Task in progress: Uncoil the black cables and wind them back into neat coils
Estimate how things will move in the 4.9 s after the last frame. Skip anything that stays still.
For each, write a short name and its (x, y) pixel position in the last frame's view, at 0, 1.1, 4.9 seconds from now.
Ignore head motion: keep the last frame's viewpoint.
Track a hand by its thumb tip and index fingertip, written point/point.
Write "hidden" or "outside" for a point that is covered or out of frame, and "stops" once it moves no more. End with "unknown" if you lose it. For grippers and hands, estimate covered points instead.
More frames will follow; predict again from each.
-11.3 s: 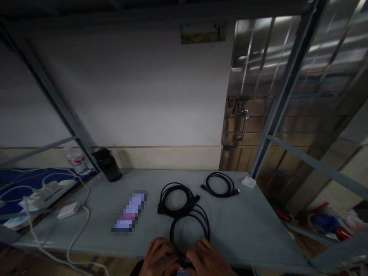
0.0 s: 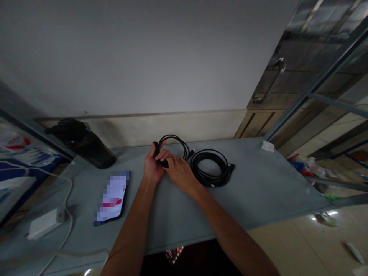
black cable: (173, 150) (209, 164) hidden
bundle of coiled black cables: (211, 168) (211, 172) (200, 171)
left hand: (154, 142)/(167, 142) (187, 154)/(189, 151) (188, 153)/(188, 154)
right hand: (163, 168)/(166, 161) (198, 191)/(202, 179) unknown

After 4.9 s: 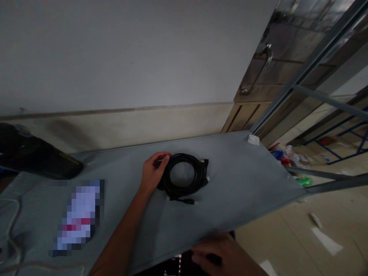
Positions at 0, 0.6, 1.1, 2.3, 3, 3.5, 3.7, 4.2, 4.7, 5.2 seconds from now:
black cable: hidden hidden hidden hidden (235, 148) (312, 86) (349, 14) (183, 153) (176, 152) (181, 149)
bundle of coiled black cables: (184, 176) (192, 170) (228, 154) (228, 154) (229, 157) stops
left hand: (170, 156)/(171, 156) (167, 154)/(168, 154) (167, 153)/(167, 153) (168, 155)/(168, 154) (168, 155)/(168, 155) (171, 157)/(170, 155) (174, 162)/(173, 154) (171, 159)/(171, 156) (160, 153)/(159, 154) (171, 156)/(171, 153)

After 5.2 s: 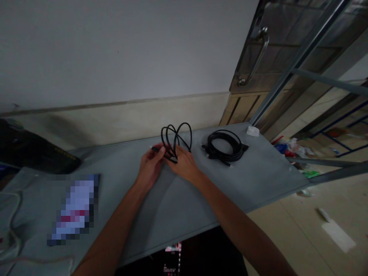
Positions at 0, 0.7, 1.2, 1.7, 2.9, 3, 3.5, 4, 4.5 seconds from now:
black cable: (175, 141) (168, 143) (243, 136) (241, 163) (159, 167) (160, 167) (158, 168) (159, 166) (158, 165)
left hand: (164, 148)/(164, 146) (140, 142)/(144, 143) (128, 143)/(136, 144) (134, 144)/(142, 143) (150, 150)/(151, 146) (145, 146)/(149, 144) (156, 155)/(159, 151) (150, 151)/(151, 149) (136, 144)/(137, 142)
right hand: (163, 157)/(165, 152) (200, 146)/(197, 155) unknown

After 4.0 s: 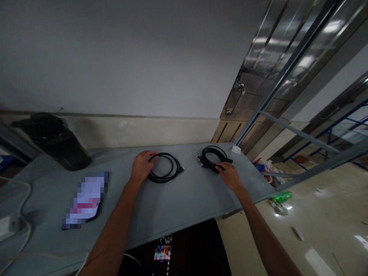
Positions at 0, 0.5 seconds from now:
left hand: (158, 156)/(158, 155) (151, 148)/(150, 146)
right hand: (217, 166)/(216, 165) (226, 144)/(230, 148)

